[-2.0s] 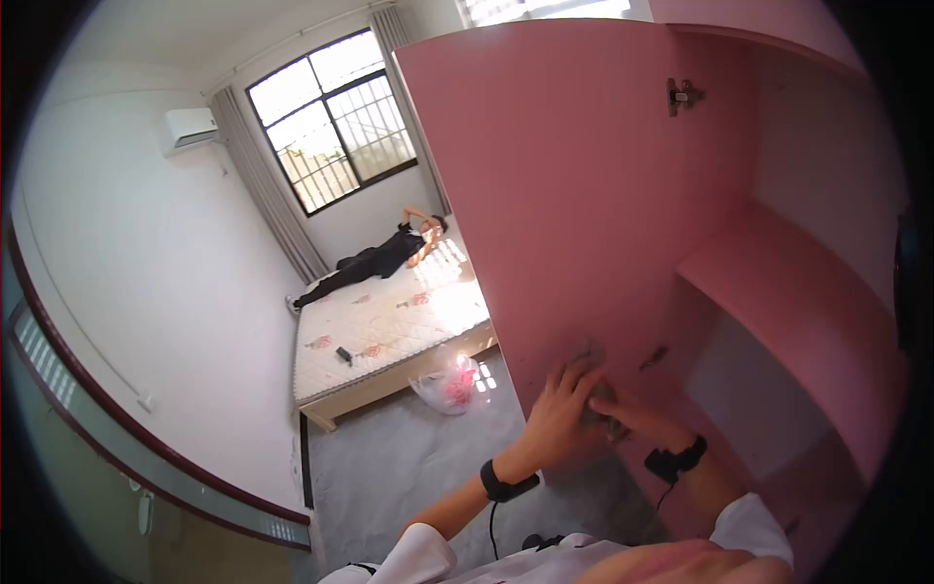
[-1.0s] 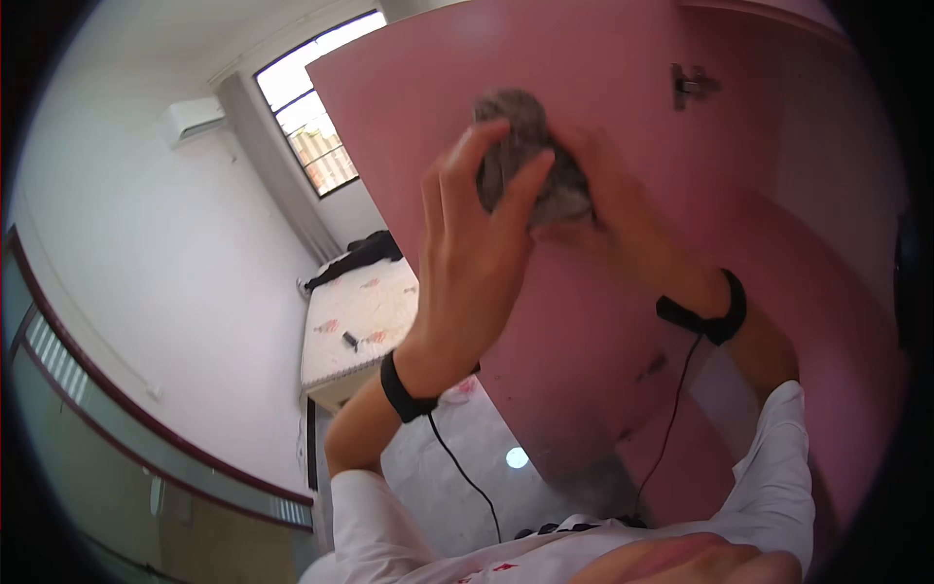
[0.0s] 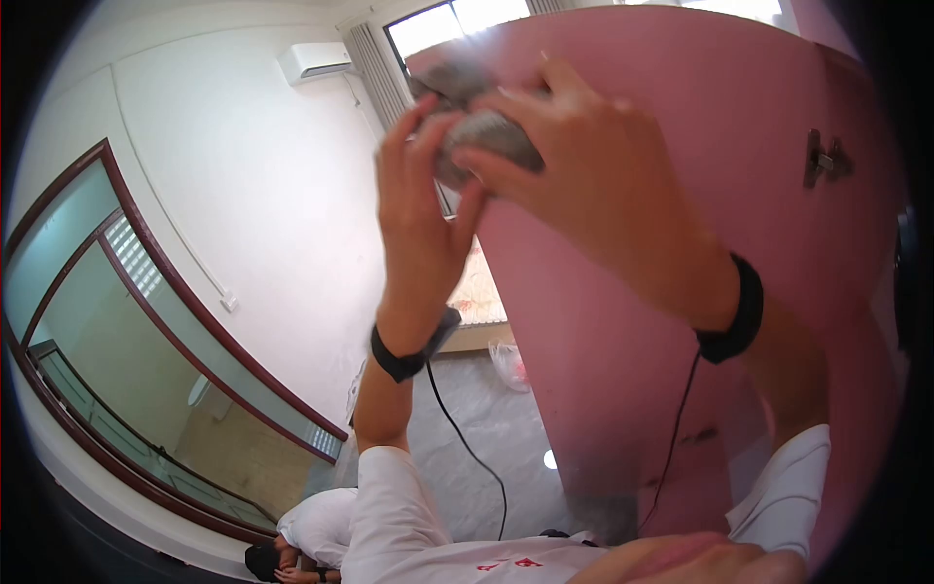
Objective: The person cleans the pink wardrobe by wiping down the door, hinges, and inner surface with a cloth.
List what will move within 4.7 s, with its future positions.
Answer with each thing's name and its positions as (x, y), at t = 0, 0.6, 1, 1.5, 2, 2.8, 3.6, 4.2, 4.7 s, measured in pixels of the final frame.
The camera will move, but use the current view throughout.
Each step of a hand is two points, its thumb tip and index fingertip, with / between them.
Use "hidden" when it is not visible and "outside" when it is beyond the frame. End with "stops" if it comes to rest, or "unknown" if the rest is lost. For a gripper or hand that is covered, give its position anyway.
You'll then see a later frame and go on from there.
grey cleaning cloth: (474, 128) (676, 136) (734, 100) (821, 149) (850, 147) (511, 234) (766, 298) (852, 299) (837, 183)
left hand: (471, 163)/(448, 110) (659, 186)/(659, 101) (716, 159)/(720, 56) (778, 187)/(815, 111) (809, 159)/(825, 96) (514, 280)/(485, 210) (721, 324)/(768, 264) (839, 285)/(846, 252) (851, 250)/(859, 227)
right hand: (480, 151)/(495, 101) (671, 158)/(688, 115) (726, 115)/(742, 80) (809, 146)/(818, 120) (842, 128)/(834, 120) (508, 269)/(503, 212) (764, 308)/(775, 260) (864, 264)/(853, 248) (877, 238)/(866, 220)

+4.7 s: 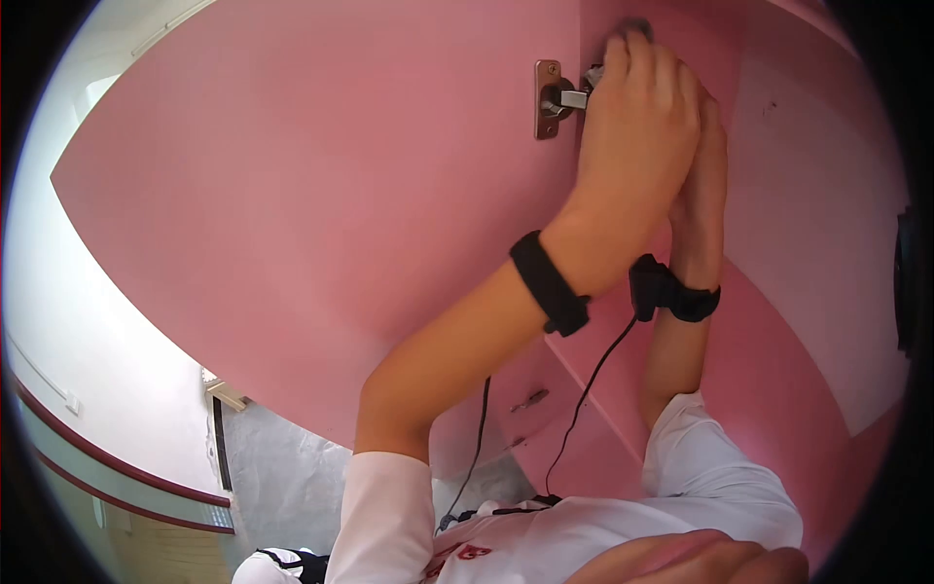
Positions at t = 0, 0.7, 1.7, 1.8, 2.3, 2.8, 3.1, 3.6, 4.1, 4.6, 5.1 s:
grey cleaning cloth: (630, 35) (649, 78) (633, 152) (615, 199) (655, 167) (688, 114) (684, 157) (650, 127) (581, 104) (580, 128) (582, 144)
left hand: (671, 105)/(675, 72) (654, 123)/(672, 76) (589, 188)/(633, 125) (579, 233)/(615, 175) (622, 193)/(653, 138) (672, 94)/(699, 62) (654, 167)/(672, 117) (614, 120)/(637, 63) (543, 96)/(572, 42) (522, 133)/(548, 69) (520, 145)/(547, 100)
right hand: (707, 80)/(684, 70) (680, 59)/(662, 78) (652, 129)/(623, 125) (626, 160)/(608, 161) (670, 122)/(644, 124) (717, 76)/(688, 67) (682, 123)/(678, 139) (658, 83)/(626, 93) (627, 74)/(566, 77) (606, 98)/(557, 84) (604, 102)/(554, 99)

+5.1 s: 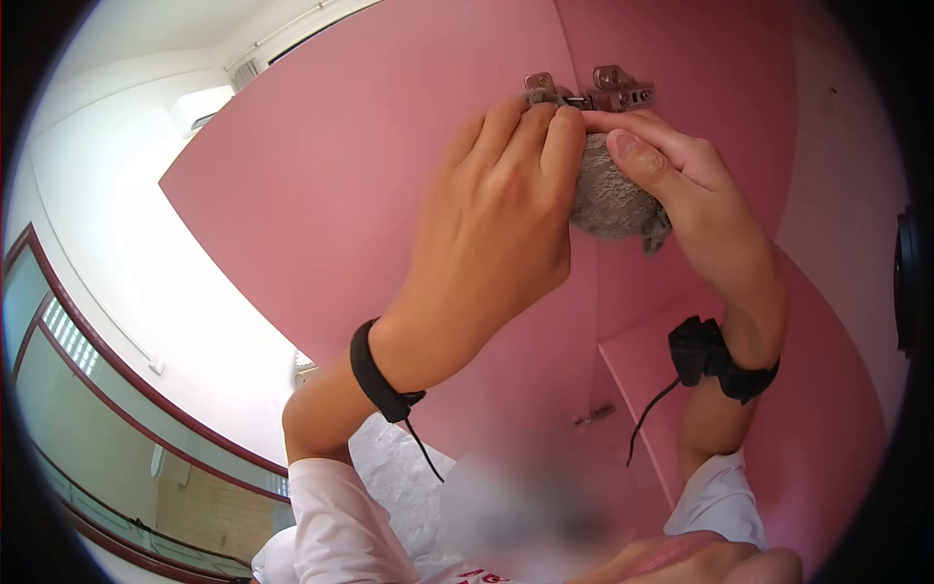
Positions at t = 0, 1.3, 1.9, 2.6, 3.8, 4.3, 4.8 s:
grey cleaning cloth: (601, 178) (598, 185) (593, 162) (618, 193) (614, 230) (633, 192) (625, 174)
left hand: (544, 183)/(561, 140) (531, 192)/(570, 137) (520, 165)/(579, 83) (559, 188)/(576, 146) (571, 262)/(586, 209) (602, 230)/(615, 174) (598, 206)/(607, 159)
right hand: (614, 136)/(581, 134) (613, 129)/(584, 154) (606, 120)/(573, 119) (622, 145)/(604, 124) (614, 214)/(607, 192) (643, 196)/(636, 176) (646, 173)/(635, 158)

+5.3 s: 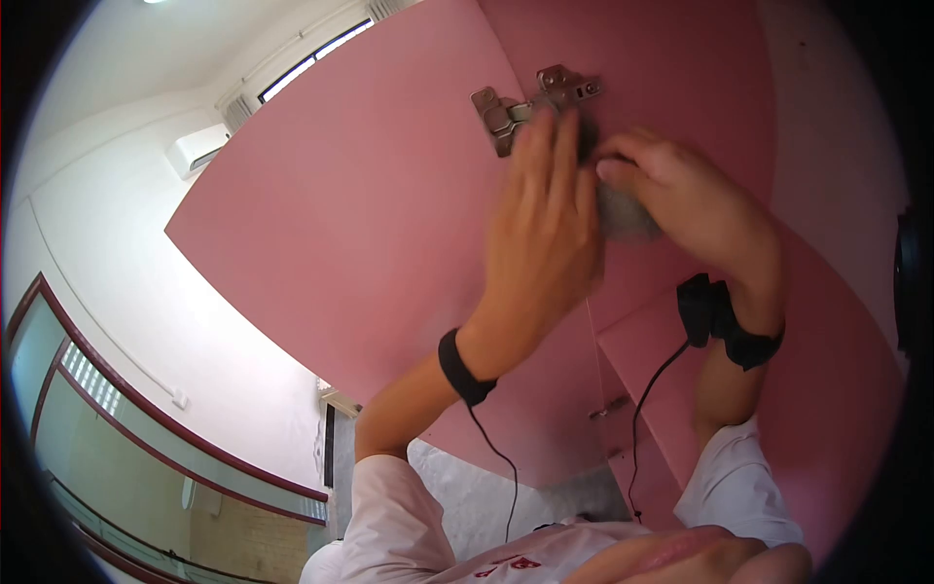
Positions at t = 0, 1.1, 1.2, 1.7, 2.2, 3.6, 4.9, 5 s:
grey cleaning cloth: (601, 178) (582, 144) (508, 116) (360, 125) (220, 238) (470, 101) (302, 221) (332, 207)
left hand: (575, 204)/(582, 159) (558, 139)/(554, 105) (494, 100)/(476, 86) (331, 123)/(324, 96) (207, 334)/(182, 291) (369, 321)/(359, 284) (354, 305)/(310, 253) (381, 294)/(337, 235)
right hand: (604, 160)/(605, 156) (610, 116)/(587, 90) (520, 136)/(514, 63) (382, 174)/(384, 100) (258, 281)/(213, 234) (476, 112)/(474, 59) (327, 243)/(320, 201) (362, 227)/(356, 182)

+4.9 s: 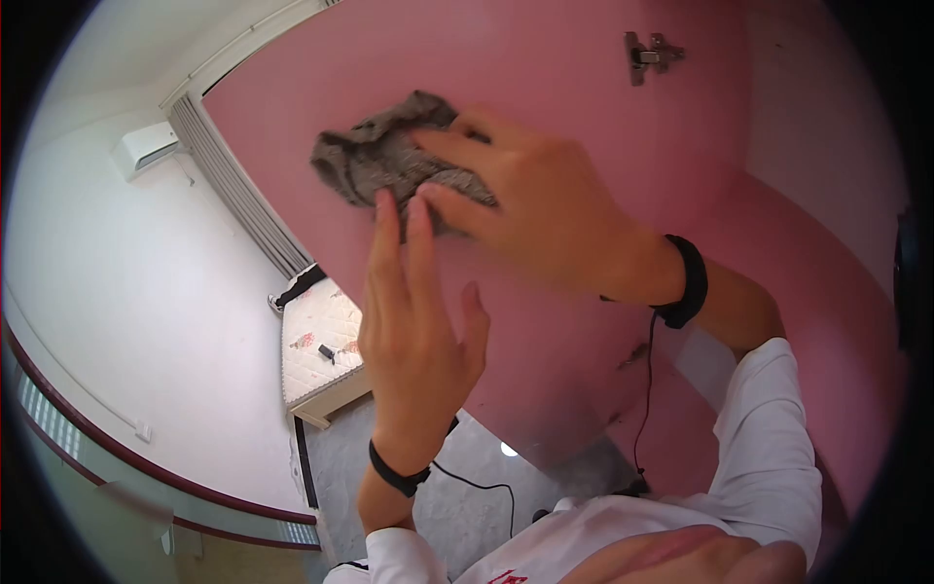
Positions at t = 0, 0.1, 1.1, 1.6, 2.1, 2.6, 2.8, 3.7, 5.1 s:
grey cleaning cloth: (397, 158) (448, 141) (640, 133) (438, 156) (336, 247) (487, 166) (597, 147) (541, 296) (628, 218)
left hand: (460, 280)/(418, 201) (504, 260)/(474, 174) (632, 217)/(632, 153) (460, 239)/(431, 186) (406, 329)/(347, 289) (514, 269)/(483, 204) (601, 245)/(589, 174) (573, 405)/(531, 352) (710, 409)/(700, 412)
right hand: (441, 189)/(427, 133) (492, 171)/(478, 116) (641, 141)/(645, 107) (449, 155)/(431, 115) (355, 270)/(318, 238) (508, 164)/(487, 129) (610, 145)/(595, 106) (564, 284)/(548, 207) (637, 201)/(618, 167)

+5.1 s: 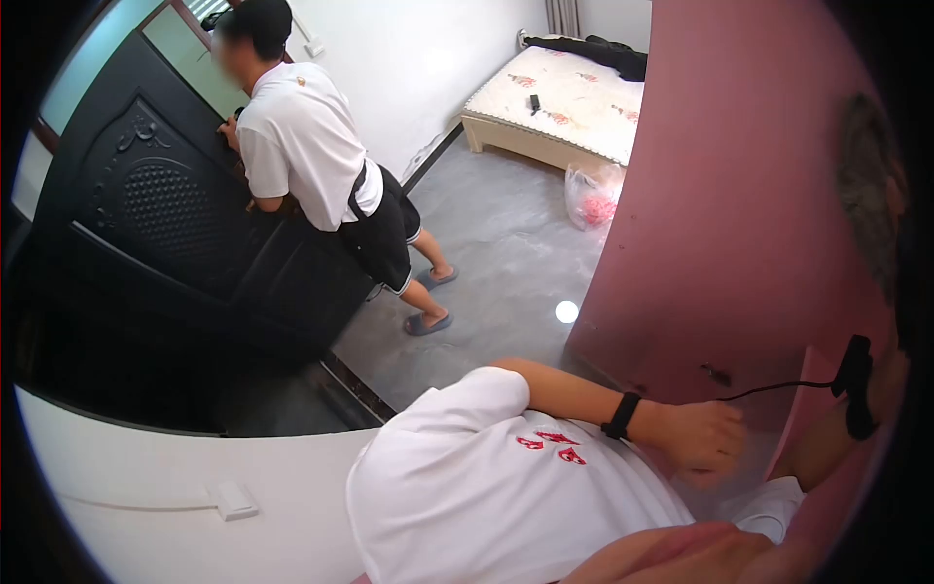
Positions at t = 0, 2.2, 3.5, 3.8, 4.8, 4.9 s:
grey cleaning cloth: (870, 190) hidden hidden outside outside outside
left hand: (712, 469)/(708, 457) (737, 245)/(732, 242) (650, 126)/(645, 130) (641, 50)/(644, 47) outside outside

